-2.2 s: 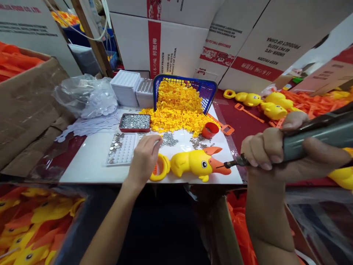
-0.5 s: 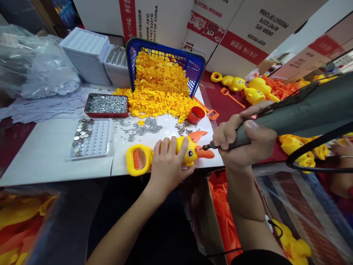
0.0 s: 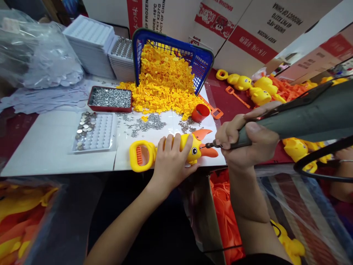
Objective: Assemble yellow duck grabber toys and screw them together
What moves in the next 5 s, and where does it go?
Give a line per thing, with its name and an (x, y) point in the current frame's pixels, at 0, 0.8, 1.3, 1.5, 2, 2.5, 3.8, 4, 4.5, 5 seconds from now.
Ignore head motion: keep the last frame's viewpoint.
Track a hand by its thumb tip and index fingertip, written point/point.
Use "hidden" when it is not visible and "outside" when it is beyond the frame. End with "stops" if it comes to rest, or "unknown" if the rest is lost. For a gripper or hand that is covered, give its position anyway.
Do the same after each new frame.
gray-green electric screwdriver: (292, 121) (286, 127) (322, 118) (318, 119) (301, 127) (297, 119) (307, 150) (307, 124) (296, 89) (289, 68)
left hand: (197, 159)/(191, 136) (194, 162)/(195, 141) (131, 129)/(133, 132) (131, 132)/(133, 137) (130, 129)/(132, 134) (136, 122)/(136, 123) (207, 171)/(201, 144) (200, 166)/(196, 140) (191, 157)/(195, 142) (187, 156)/(195, 143)
right hand: (248, 121)/(255, 118) (287, 115)/(288, 107) (284, 117)/(283, 114) (281, 117)/(281, 113) (282, 122)/(279, 118) (277, 116)/(273, 111) (306, 136)/(310, 138) (277, 114)/(290, 105) (246, 98)/(247, 96) (223, 103)/(225, 101)

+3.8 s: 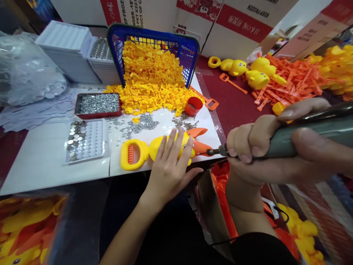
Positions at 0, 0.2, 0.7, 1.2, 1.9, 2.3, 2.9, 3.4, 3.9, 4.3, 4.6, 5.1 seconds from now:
yellow duck grabber toy: (167, 149) (167, 150) (167, 151) (167, 150) (168, 145) (168, 142) (162, 141) stops
gray-green electric screwdriver: (295, 137) (295, 106) (279, 65) (266, 41) (305, 85) (310, 103) (312, 126) (298, 117) (273, 122) (271, 124) (286, 126) hidden
left hand: (203, 167)/(193, 139) (197, 162)/(189, 136) (186, 153)/(188, 138) (182, 153)/(189, 139) (185, 163)/(190, 161) (190, 159)/(194, 156) (172, 120)/(174, 124) (130, 129)/(134, 129) (124, 140)/(132, 139) (122, 140)/(128, 144) (114, 133)/(122, 136) (190, 169)/(191, 168)
right hand: (293, 121)/(298, 122) (262, 98)/(274, 87) (225, 84)/(229, 82) (200, 94)/(206, 91) (276, 89)/(270, 85) (299, 102)/(287, 99) (329, 120)/(319, 101) (298, 111)/(292, 101) (282, 114)/(278, 112) (280, 116)/(276, 109) (291, 117)/(284, 108) (324, 139)/(312, 134)

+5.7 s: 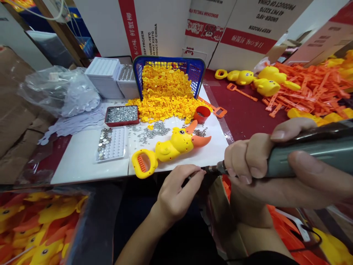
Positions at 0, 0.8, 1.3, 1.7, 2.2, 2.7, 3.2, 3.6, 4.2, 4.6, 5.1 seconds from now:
gray-green electric screwdriver: (295, 157) (275, 87) (256, 77) (247, 82) (274, 103) (282, 109) (315, 137) (321, 156) (297, 156) (286, 145) (270, 73)
left hand: (199, 178)/(206, 173) (196, 149)/(187, 130) (196, 149)/(186, 130) (197, 149)/(186, 130) (160, 142)/(162, 138) (131, 146)/(136, 150) (194, 169)/(194, 171) (202, 173)/(198, 173) (200, 172)/(196, 172) (195, 163)/(194, 155) (192, 150)/(182, 134)
right hand: (299, 151)/(287, 145) (222, 99)/(230, 104) (205, 107)/(212, 106) (207, 113)/(207, 106) (253, 106)/(255, 98) (256, 113)/(257, 105) (289, 127)/(287, 122) (306, 143)/(311, 137) (305, 151)/(292, 143) (265, 138)/(265, 131) (227, 81)/(226, 92)

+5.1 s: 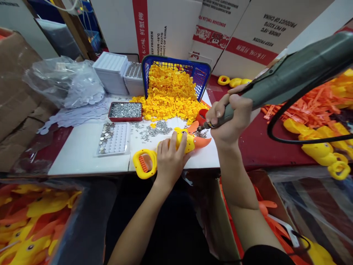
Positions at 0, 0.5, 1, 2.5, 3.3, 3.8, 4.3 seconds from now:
gray-green electric screwdriver: (279, 81) (252, 79) (273, 93) (277, 106) (279, 98) (274, 99) (275, 96)
left hand: (194, 151)/(185, 134) (191, 150)/(186, 135) (195, 146)/(186, 135) (199, 140)/(196, 145) (202, 150)/(188, 130) stops
right hand: (238, 85)/(235, 96) (212, 89)/(216, 96) (234, 95)/(237, 97) (248, 107)/(246, 100) (240, 102)/(242, 103) (229, 108)/(233, 105) (241, 105)/(239, 101)

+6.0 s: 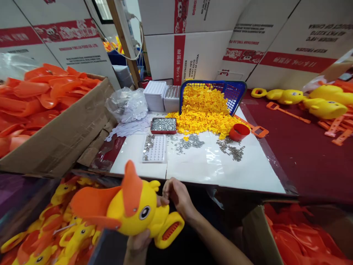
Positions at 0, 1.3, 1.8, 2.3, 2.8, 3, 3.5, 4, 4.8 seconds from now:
yellow duck grabber toy: hidden (70, 235) (146, 191) (198, 181) (203, 184) (199, 184) (201, 181) (203, 183) (205, 183)
white plastic pull tab: hidden hidden (184, 109) (257, 166) (241, 165) (235, 169) (245, 175) (229, 193) (231, 187)
right hand: (174, 181)/(168, 196) (130, 130)/(132, 125) (178, 120)/(184, 97) (244, 159)/(242, 156) (227, 159)/(222, 156) (224, 161)/(218, 157) (225, 167)/(225, 168) (219, 174)/(213, 166) (219, 170)/(210, 164)

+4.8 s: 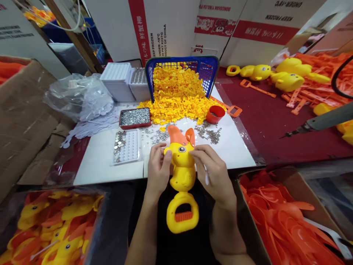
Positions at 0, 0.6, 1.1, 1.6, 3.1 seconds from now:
yellow duck grabber toy: (183, 174) (180, 175) (175, 176) (141, 180) (179, 177)
white plastic pull tab: (206, 174) (203, 161) (197, 166) (146, 234) (179, 199)
left hand: (169, 150)/(168, 157) (178, 152)/(164, 137) (179, 147)/(167, 137) (72, 214)/(87, 168) (160, 155)/(166, 146)
right hand: (195, 158)/(184, 154) (189, 154)/(188, 158) (187, 162)/(187, 164) (190, 165)/(190, 185) (177, 174)/(181, 148)

